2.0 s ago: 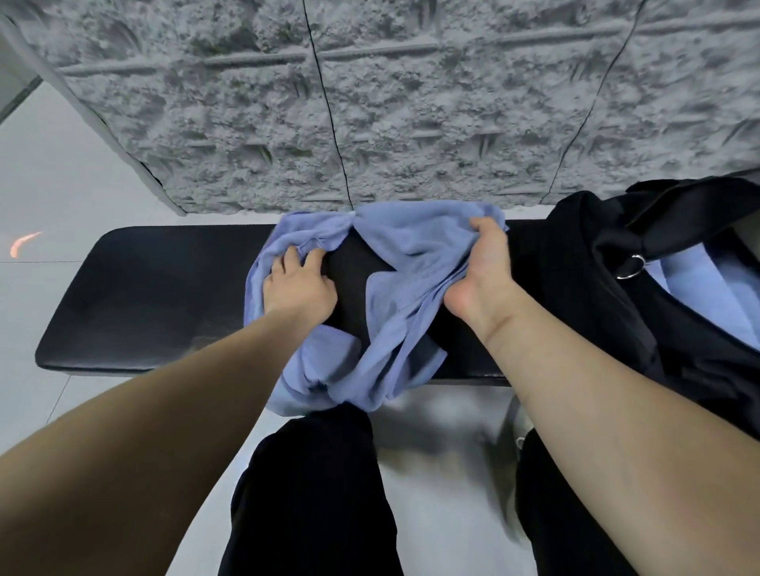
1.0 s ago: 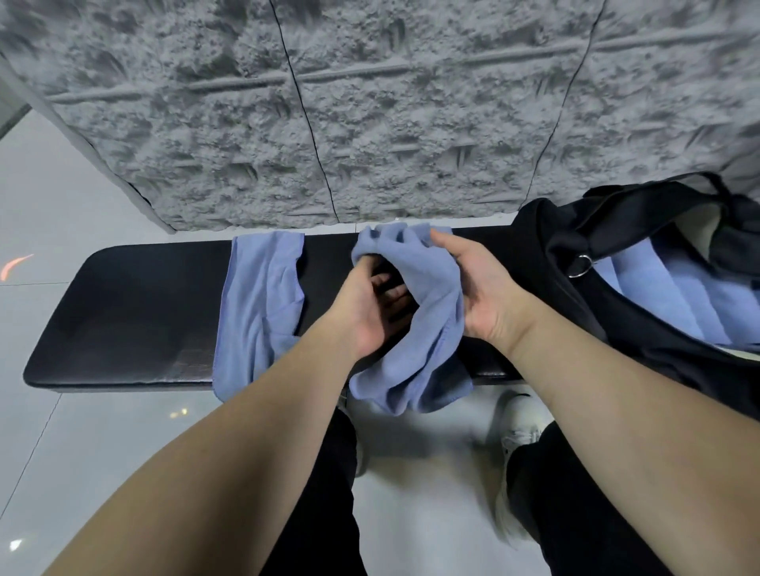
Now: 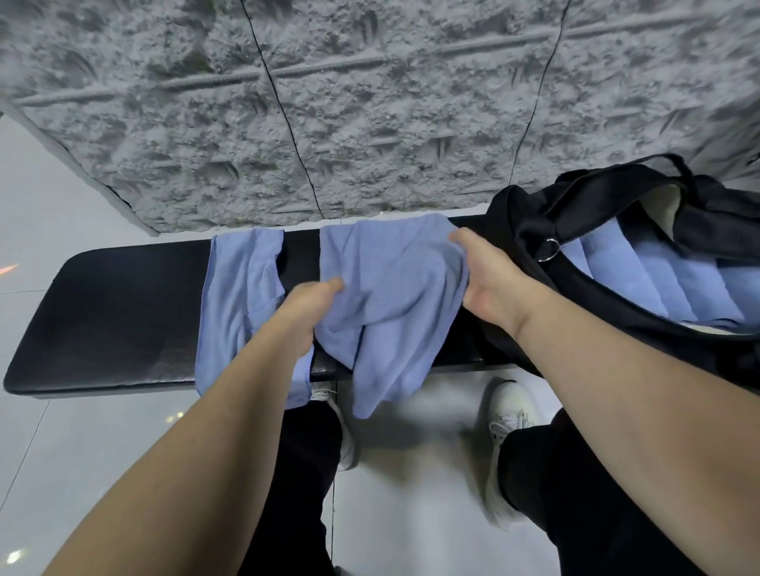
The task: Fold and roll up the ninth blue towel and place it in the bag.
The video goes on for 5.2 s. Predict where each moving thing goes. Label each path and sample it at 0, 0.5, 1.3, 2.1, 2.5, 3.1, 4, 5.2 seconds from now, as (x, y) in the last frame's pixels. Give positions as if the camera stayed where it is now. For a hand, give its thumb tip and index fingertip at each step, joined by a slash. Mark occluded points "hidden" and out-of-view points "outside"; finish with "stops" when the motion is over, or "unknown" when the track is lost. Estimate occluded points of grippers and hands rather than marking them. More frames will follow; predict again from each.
blue towel: (389, 297) (398, 306) (427, 351) (417, 372) (422, 338) (431, 363) (421, 367) (421, 400)
left hand: (347, 278)/(339, 289) (348, 296)/(352, 297) (364, 376)/(375, 350) (330, 352)/(334, 375) (345, 408)/(333, 407) (340, 410)/(336, 418) (322, 436)/(345, 431) (414, 461)/(358, 437)
right hand: (444, 243)/(433, 249) (452, 289)/(436, 286) (490, 334)/(471, 319) (507, 501)/(483, 373) (543, 395)/(546, 394) (517, 446)/(503, 366) (559, 435)/(506, 408) (513, 458)/(517, 423)

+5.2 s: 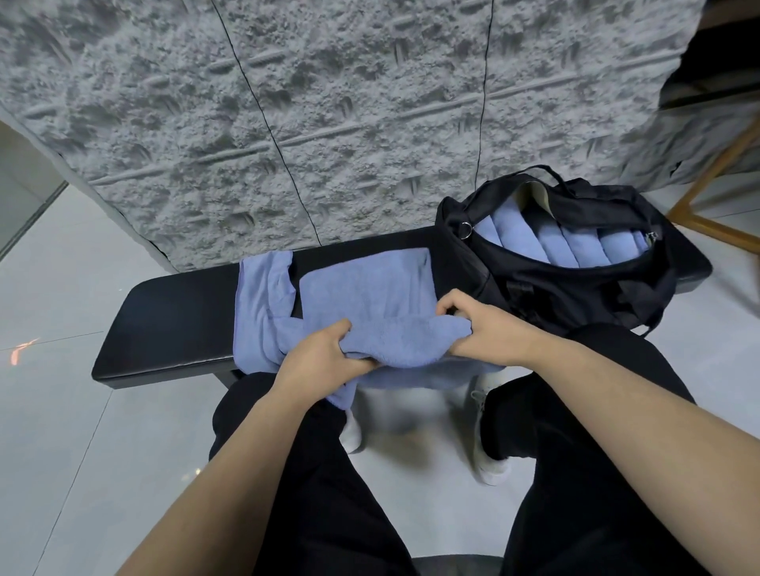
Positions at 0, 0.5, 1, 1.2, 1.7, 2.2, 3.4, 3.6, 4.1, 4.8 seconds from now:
blue towel: (382, 318) (389, 319) (387, 322) (379, 313) (375, 309) stops
left hand: (381, 357)/(347, 351) (339, 326)/(337, 317) (326, 306)/(320, 292) (314, 286)/(306, 295) (320, 279)/(310, 280) (298, 267)/(294, 278) (303, 280)/(308, 269) (302, 275)/(305, 262) (327, 266)/(343, 260) (369, 241)/(374, 244)
right hand: (441, 346)/(442, 325) (457, 303)/(470, 313) (445, 281)/(454, 273) (432, 265)/(435, 266) (401, 267)/(407, 242) (417, 241)/(419, 250) (415, 248)/(416, 251) (411, 251)/(413, 255) (407, 260)/(409, 263) (384, 263)/(375, 261)

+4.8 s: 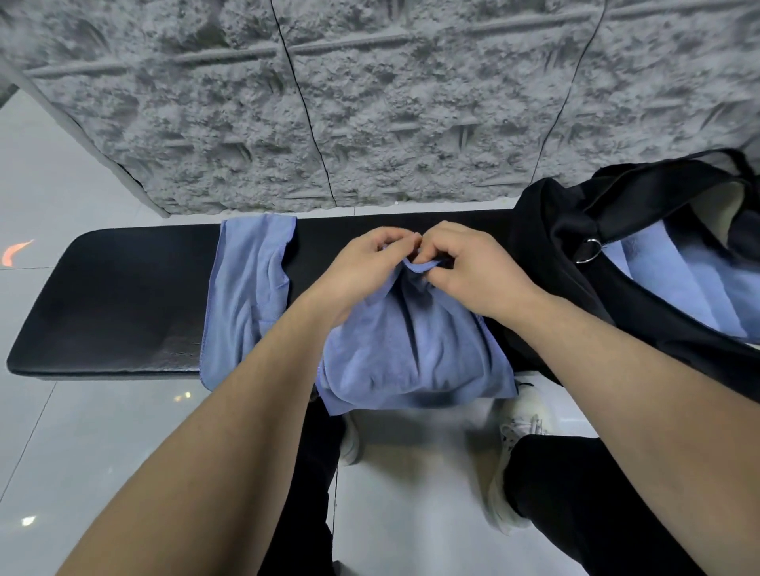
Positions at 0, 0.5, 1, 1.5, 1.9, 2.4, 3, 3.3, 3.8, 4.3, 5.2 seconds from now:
blue towel: (413, 338) (414, 330) (416, 328) (417, 328) (418, 328) (416, 352) (401, 364) (414, 377) (397, 319) (390, 91) (398, 299)
left hand: (417, 237)/(422, 240) (404, 246)/(407, 242) (422, 242)/(430, 237) (426, 238)/(437, 234) (421, 238)/(435, 233) (430, 270)/(432, 270) (234, 281)/(253, 279) (211, 286)/(202, 287) (200, 184)/(196, 183) outside (241, 322)/(251, 327)
right hand: (434, 274)/(423, 270) (442, 259)/(431, 254) (431, 253)/(432, 250) (437, 239)/(449, 242) (431, 237)/(430, 239) (444, 268)/(437, 266) (601, 225)/(603, 245) (681, 216)/(665, 234) (622, 141)/(628, 158) outside (572, 291)/(568, 301)

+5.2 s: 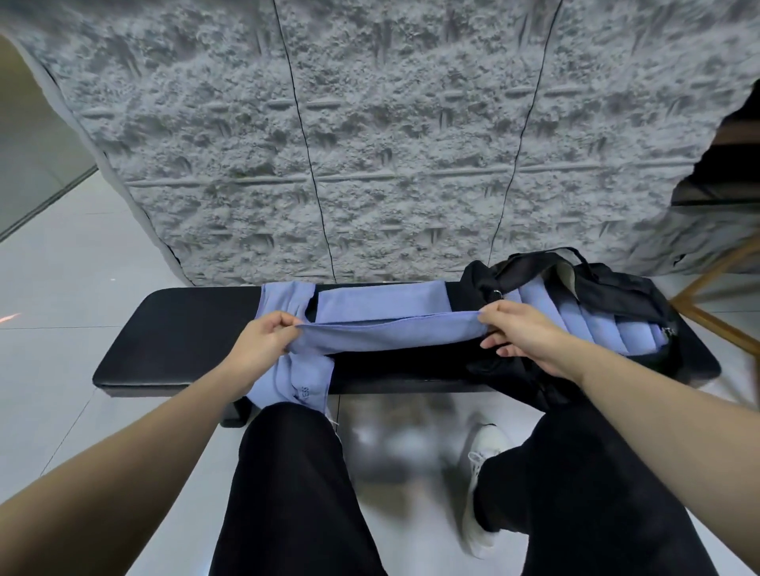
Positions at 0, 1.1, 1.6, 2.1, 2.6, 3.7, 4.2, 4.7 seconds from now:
blue towel: (387, 318) (378, 353) stops
left hand: (295, 332)/(302, 334) (308, 313)/(311, 315) (315, 315)/(317, 313) (324, 334)/(321, 316) (326, 334)/(330, 327) (335, 323)/(338, 315) (314, 318)/(324, 307) (328, 333)/(327, 333)
right hand: (479, 315)/(478, 320) (465, 317)/(454, 314) (456, 316)/(448, 306) (413, 326)/(409, 310) (405, 325)/(394, 303) (405, 325)/(393, 314) (406, 329)/(400, 317) (395, 328)/(403, 329)

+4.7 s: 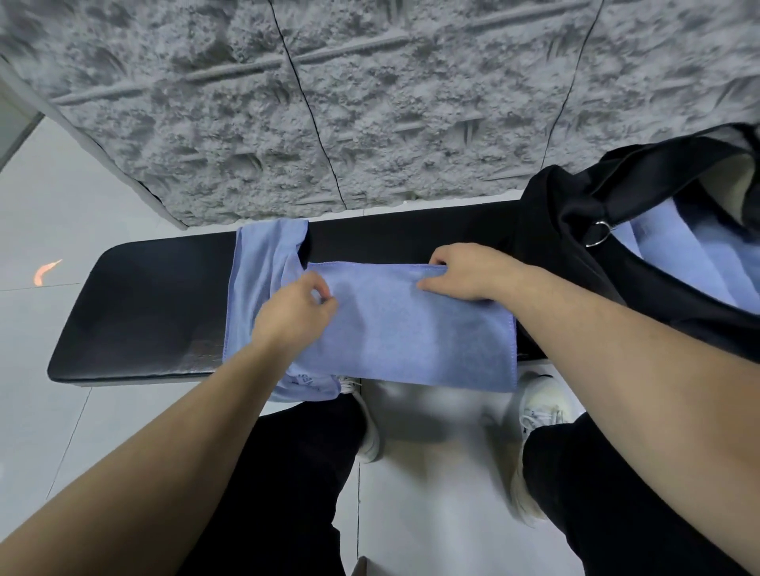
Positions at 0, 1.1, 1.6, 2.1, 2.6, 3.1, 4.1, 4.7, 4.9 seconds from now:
blue towel: (401, 324) (404, 282) (400, 280) (411, 273) (409, 272) (413, 276) stops
left hand: (327, 295)/(326, 296) (393, 230)/(393, 199) (367, 245)/(356, 229) (387, 227)/(377, 208) (406, 310)/(412, 275) (419, 363)/(425, 319) (395, 340)/(405, 337) (371, 334)/(401, 327) (367, 330)/(398, 329)
right hand: (422, 283)/(434, 281) (444, 290)/(444, 295) (459, 289)/(450, 293) (458, 286)/(461, 275) (457, 311)/(468, 261) (465, 327)/(452, 296) (459, 353)/(443, 332) (461, 327)/(449, 320) (463, 325)/(458, 322)

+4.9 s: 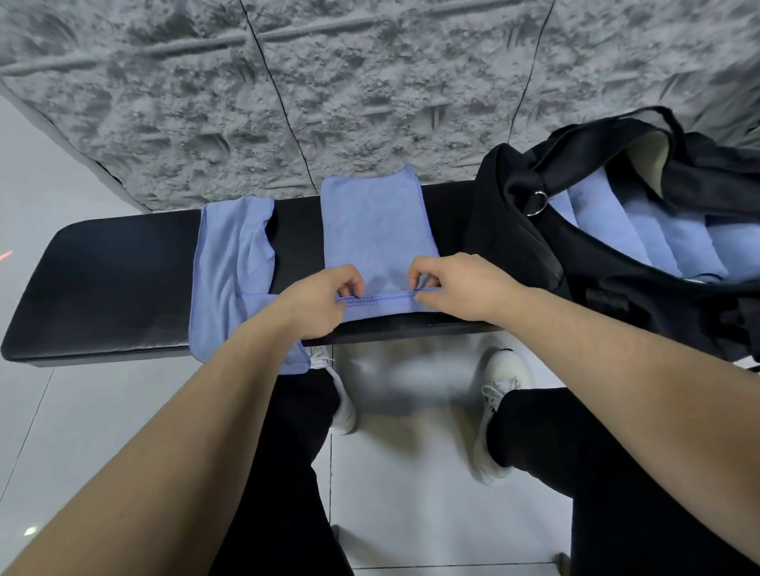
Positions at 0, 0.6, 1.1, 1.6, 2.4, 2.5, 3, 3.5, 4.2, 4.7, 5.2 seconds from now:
left hand: (331, 301)/(360, 299) (346, 297)/(360, 302) (353, 299)/(358, 298) (361, 305)/(360, 291) (361, 277)/(357, 274) (360, 274)/(356, 269) (347, 275)/(363, 267) (353, 272)/(363, 265) (366, 292)/(367, 284) (368, 285)/(366, 294) (364, 282)/(365, 267)
right hand: (421, 294)/(417, 291) (421, 286)/(410, 292) (425, 303)/(421, 308) (429, 299)/(431, 303) (418, 273)/(407, 268) (420, 270)/(407, 268) (422, 268)/(405, 266) (416, 282)/(408, 267) (427, 282)/(418, 281) (421, 287)/(426, 292) (424, 272)/(414, 265)

